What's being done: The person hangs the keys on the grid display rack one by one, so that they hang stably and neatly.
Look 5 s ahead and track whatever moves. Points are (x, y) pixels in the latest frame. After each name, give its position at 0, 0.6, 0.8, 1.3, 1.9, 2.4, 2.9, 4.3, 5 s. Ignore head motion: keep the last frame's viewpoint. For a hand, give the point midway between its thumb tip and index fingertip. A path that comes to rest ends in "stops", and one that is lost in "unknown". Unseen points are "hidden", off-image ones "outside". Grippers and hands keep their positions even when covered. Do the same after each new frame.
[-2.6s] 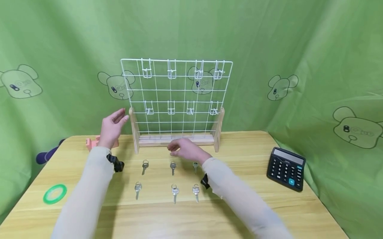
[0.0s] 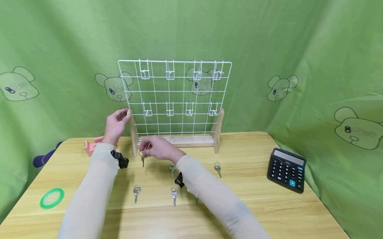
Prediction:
silver key with ring: (143, 159) (142, 142) (145, 141) (149, 131) (150, 114) (148, 107) (144, 92) (145, 84) (146, 82)
right hand: (152, 152) (151, 137) (153, 135) (158, 123) (159, 109) (157, 97) (155, 82) (158, 79) (168, 107)

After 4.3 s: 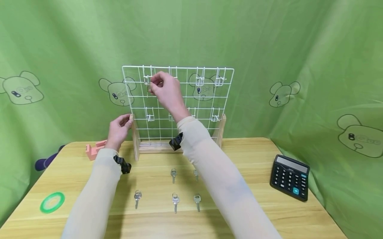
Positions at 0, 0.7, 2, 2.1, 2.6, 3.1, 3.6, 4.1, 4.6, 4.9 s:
right hand: (161, 85) (170, 111) (185, 154) (186, 157) (185, 163) (182, 168) (182, 170) (183, 169) (184, 166) (184, 164)

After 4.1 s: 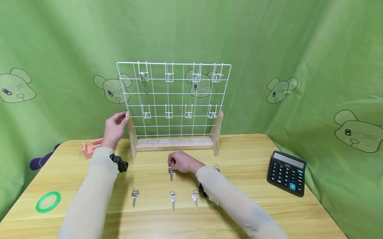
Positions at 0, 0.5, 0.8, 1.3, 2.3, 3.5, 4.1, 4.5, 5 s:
silver key with ring: (171, 173) (174, 172) (173, 170) (173, 165) (172, 142) (171, 119) (170, 106) (169, 98) (171, 92)
right hand: (180, 166) (182, 163) (181, 162) (182, 156) (182, 136) (181, 109) (182, 97) (182, 89) (182, 81)

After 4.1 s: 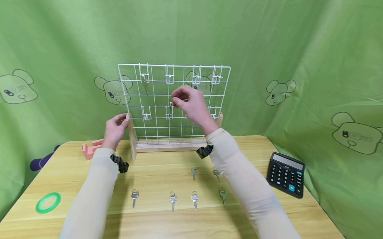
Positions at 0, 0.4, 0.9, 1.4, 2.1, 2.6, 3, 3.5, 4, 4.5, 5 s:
silver key with ring: (171, 107) (170, 99) (171, 93) (169, 88) stops
right hand: (182, 99) (182, 91) (183, 83) (183, 78) (184, 83) (187, 108) (193, 130) (204, 146) (208, 160) (207, 166) (205, 167)

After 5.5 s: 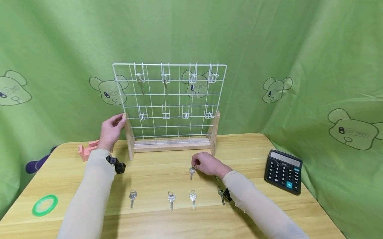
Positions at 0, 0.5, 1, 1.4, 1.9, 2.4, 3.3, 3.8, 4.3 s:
silver key with ring: (192, 172) (192, 171) (193, 163) (195, 156) (197, 149) (195, 144) (197, 126) (196, 115) (195, 105)
right hand: (204, 166) (203, 163) (203, 156) (204, 150) (206, 143) (206, 137) (207, 119) (207, 108) (207, 98)

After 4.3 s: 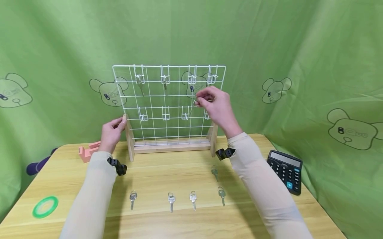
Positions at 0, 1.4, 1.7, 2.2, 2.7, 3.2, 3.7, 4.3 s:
silver key with ring: (194, 106) (194, 89) (192, 86) stops
right hand: (207, 99) (208, 80) (208, 84) (211, 104) (219, 123) (223, 139) (224, 147) (224, 160)

